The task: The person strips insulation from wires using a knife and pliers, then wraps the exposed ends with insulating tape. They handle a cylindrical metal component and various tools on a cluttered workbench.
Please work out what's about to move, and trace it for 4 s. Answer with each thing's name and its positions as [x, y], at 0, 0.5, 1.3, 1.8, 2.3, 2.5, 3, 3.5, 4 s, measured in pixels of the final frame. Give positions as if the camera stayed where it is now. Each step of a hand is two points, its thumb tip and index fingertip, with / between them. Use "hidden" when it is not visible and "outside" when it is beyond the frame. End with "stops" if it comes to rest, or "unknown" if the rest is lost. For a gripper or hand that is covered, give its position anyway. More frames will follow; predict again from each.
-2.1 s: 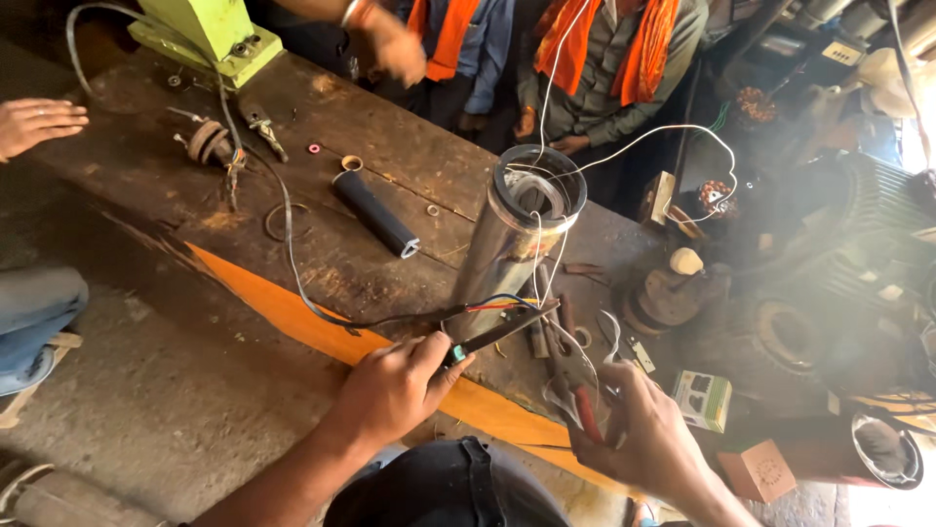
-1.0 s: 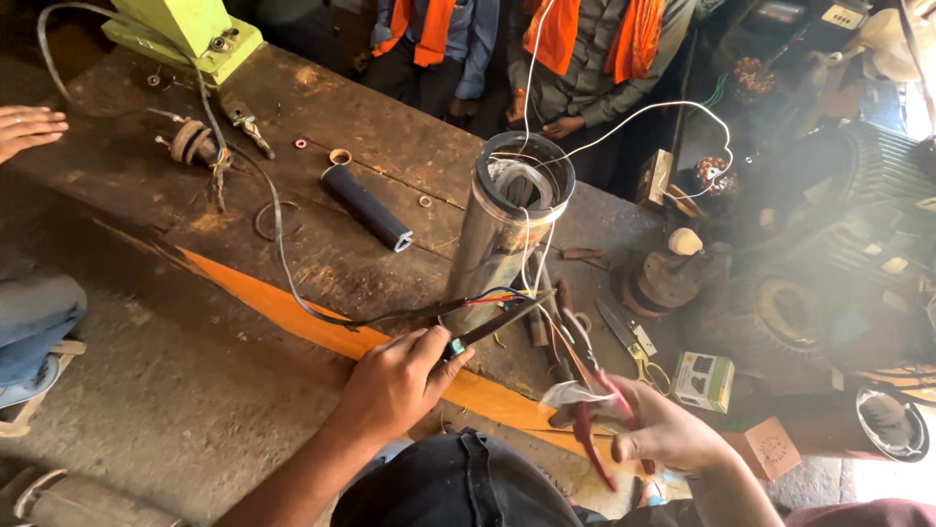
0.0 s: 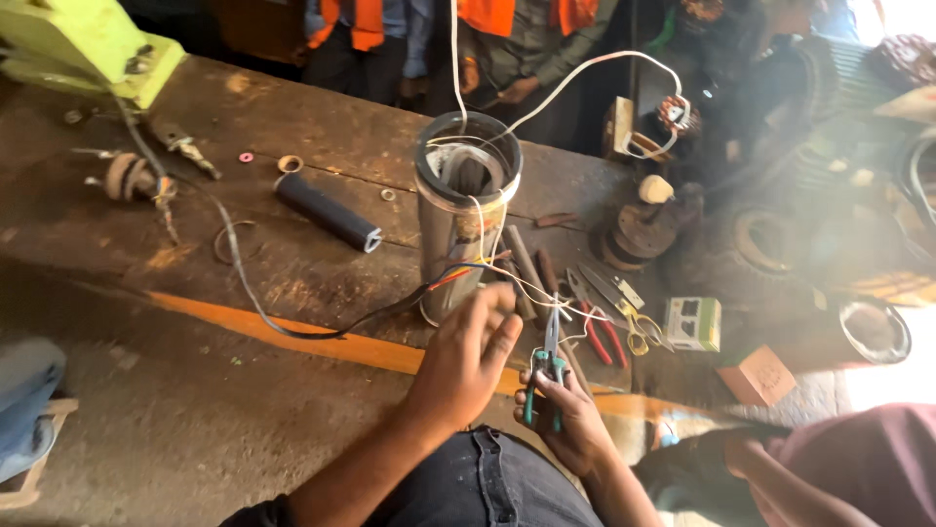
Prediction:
green-handled long-nose pliers: [547, 366] [609, 353] [441, 296] [458, 298] [489, 348] [514, 380] [584, 315] [576, 296] hidden
steel motor cylinder with white leads: [462, 212] [462, 212] [462, 212] [462, 212] [462, 212] [462, 212] [462, 212] [475, 230] [474, 223]
flat black three-core cable: [260, 310] [243, 293] [199, 295] [195, 290] [191, 283] [195, 278] [266, 304] stops
left hand: [521, 330]/[513, 309] [407, 327]/[409, 319] [397, 314]/[405, 296] [402, 315]/[415, 301] [382, 296]/[386, 284] [394, 289]/[406, 278] [364, 281]/[366, 247] [517, 241]/[442, 141] [438, 232]/[433, 197]
right hand: [544, 372]/[533, 353] [605, 373]/[606, 329] [439, 328]/[442, 279] [443, 325]/[444, 306] [480, 369]/[472, 317] [513, 403]/[511, 364] [582, 338]/[594, 312] [578, 328]/[590, 292] [593, 351]/[575, 341]

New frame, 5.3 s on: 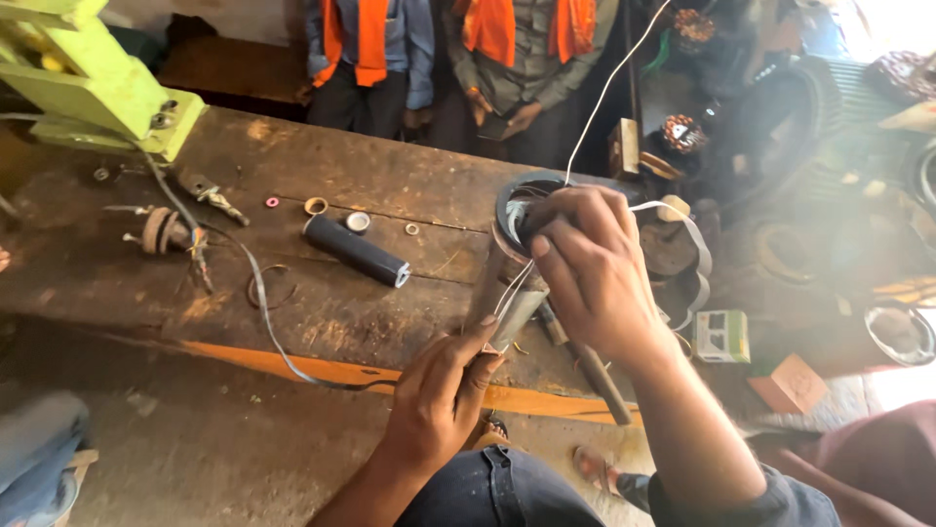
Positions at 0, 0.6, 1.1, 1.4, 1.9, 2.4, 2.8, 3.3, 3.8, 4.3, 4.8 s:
small roll of black insulating tape: [599, 298] [599, 298] [599, 298] [599, 298] [599, 298] [599, 298] [660, 314] [627, 361] [621, 372] [578, 383] [555, 389]
flat black three-core cable: [278, 348] [256, 354] [267, 358] [264, 354] [305, 328] stops
left hand: [498, 359]/[489, 326] [481, 338]/[481, 321] [491, 328]/[494, 333] [495, 310]/[503, 314] [462, 345]/[472, 309] [389, 397]/[395, 387] [459, 405]/[461, 395] [635, 380]/[631, 343] [608, 390]/[609, 375] [576, 409]/[556, 382] [499, 386]/[473, 354]
right hand: [539, 247]/[535, 241] [515, 292]/[500, 269] [524, 335]/[492, 302] [534, 335]/[522, 310] [647, 350]/[648, 342] [605, 300]/[591, 292] [681, 323]/[664, 308] [612, 400]/[627, 374] [616, 410]/[623, 379] [574, 424]/[587, 379] [522, 428]/[546, 358]

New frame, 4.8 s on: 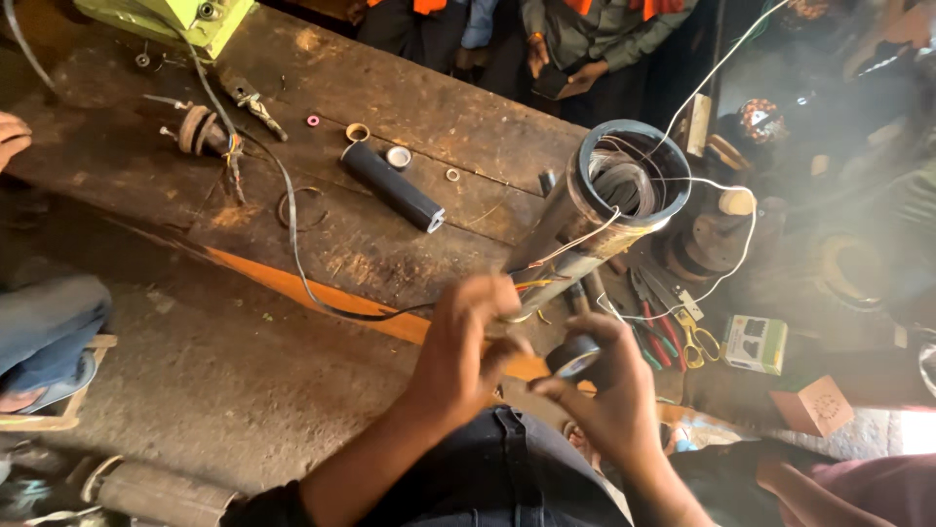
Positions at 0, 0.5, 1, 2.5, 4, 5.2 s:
small roll of black insulating tape: [573, 357] [538, 305] [535, 311] [598, 302] [541, 235] [548, 281]
flat black three-core cable: [303, 278] [284, 294] [304, 291] [313, 281] [311, 275] [323, 261]
left hand: [523, 340]/[504, 303] [505, 311]/[499, 272] [497, 305]/[502, 283] [517, 278]/[506, 268] [528, 275]/[514, 267] [553, 274]/[558, 257]
right hand: [533, 388]/[569, 325] [523, 332]/[542, 304] [520, 353]/[543, 324] [576, 291]/[603, 278] [586, 283]/[596, 251] [554, 300]/[564, 273]

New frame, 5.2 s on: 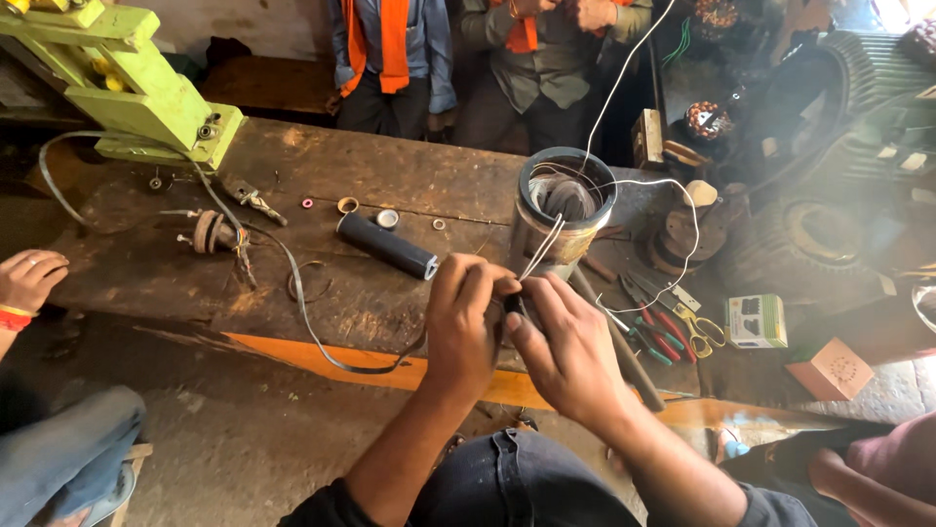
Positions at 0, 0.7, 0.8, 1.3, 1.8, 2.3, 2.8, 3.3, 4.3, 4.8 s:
small roll of black insulating tape: [516, 306] [604, 387] [603, 361] [549, 340] stops
brass-handled scissors: [689, 319] [689, 319] [689, 319] [689, 319] [689, 319] [686, 449] [494, 402] [463, 382] [430, 347] [431, 348]
long flattened roll of black rubber sheet: [386, 246] [386, 246] [386, 246] [386, 246] [386, 246] [367, 262] [379, 271] [375, 283] [383, 191] [377, 192]
flat black three-core cable: [313, 334] [320, 357] [317, 348] [300, 342] stops
left hand: [508, 298]/[506, 282] [539, 310]/[522, 296] [532, 306]/[523, 291] [488, 330]/[477, 312] [400, 279]/[385, 273] [378, 265]/[387, 250] [381, 283]/[366, 260] [383, 270]/[374, 273] [393, 237]/[392, 195] [393, 242]/[386, 200]
right hand: [512, 322]/[518, 295] [605, 407]/[579, 387] [598, 375]/[591, 352] [593, 334]/[590, 318] [709, 346]/[725, 343] [711, 458]/[704, 449] [513, 453]/[525, 439] [464, 435]/[472, 418] [424, 402]/[437, 398] [420, 402]/[438, 399]

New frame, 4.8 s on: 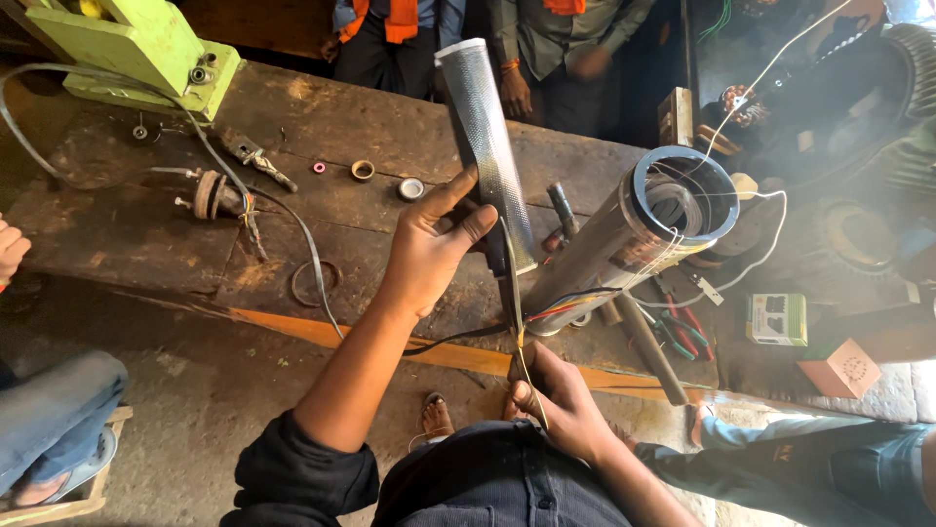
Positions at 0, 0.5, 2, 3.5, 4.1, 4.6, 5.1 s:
brass-handled scissors: [519, 334] [518, 340] [513, 315] [521, 309] [495, 312] [462, 291] [492, 317]
long flattened roll of black rubber sheet: [486, 157] [493, 168] [497, 214] [533, 260] [450, 273] [411, 267] [412, 257]
black rubber strip: hidden hidden hidden hidden hidden [442, 289] [437, 244]
left hand: [493, 215]/[485, 165] [495, 216]/[489, 174] [490, 229]/[482, 178] [499, 235]/[503, 239] [462, 232]/[459, 244] [432, 227]/[438, 237] [391, 219]/[386, 222]
right hand: [512, 392]/[516, 385] [517, 397]/[515, 392] [510, 375]/[505, 366] [505, 374]/[510, 360] [477, 374]/[501, 369] [459, 345]/[471, 347] [492, 361]/[503, 369]

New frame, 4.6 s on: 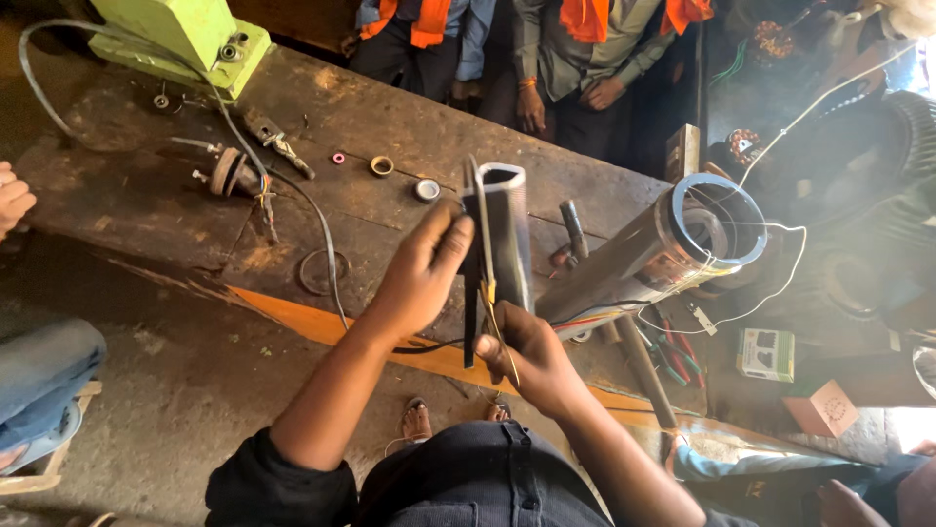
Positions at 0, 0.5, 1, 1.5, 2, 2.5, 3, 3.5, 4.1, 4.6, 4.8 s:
brass-handled scissors: [488, 290] [511, 319] [525, 339] [526, 320] [517, 325] [521, 330] [534, 352] [662, 387] [704, 341] stops
long flattened roll of black rubber sheet: [505, 246] [435, 253] [482, 229] stops
black rubber strip: [471, 285] [467, 241] [463, 206] [482, 238] [476, 246] [472, 253] [457, 253] [433, 246] [574, 404] [660, 406] [673, 409]
left hand: [470, 223]/[472, 234] [410, 215]/[404, 218] [459, 211]/[451, 199] [492, 240]/[479, 235] [493, 246]/[506, 245] [508, 249]/[502, 249] [487, 250]/[485, 250] [455, 276]/[445, 265] [589, 429]/[570, 420] [665, 414]/[646, 399] [662, 413]/[642, 410]
right hand: [480, 343]/[487, 347] [504, 364]/[512, 374] [507, 394]/[523, 394] [505, 366]/[512, 368] [495, 373]/[509, 363] [505, 378]/[508, 378] [519, 401]/[535, 400] [646, 424]/[662, 428] [642, 432]/[632, 405] [669, 415]/[671, 399] [692, 414]/[704, 399]

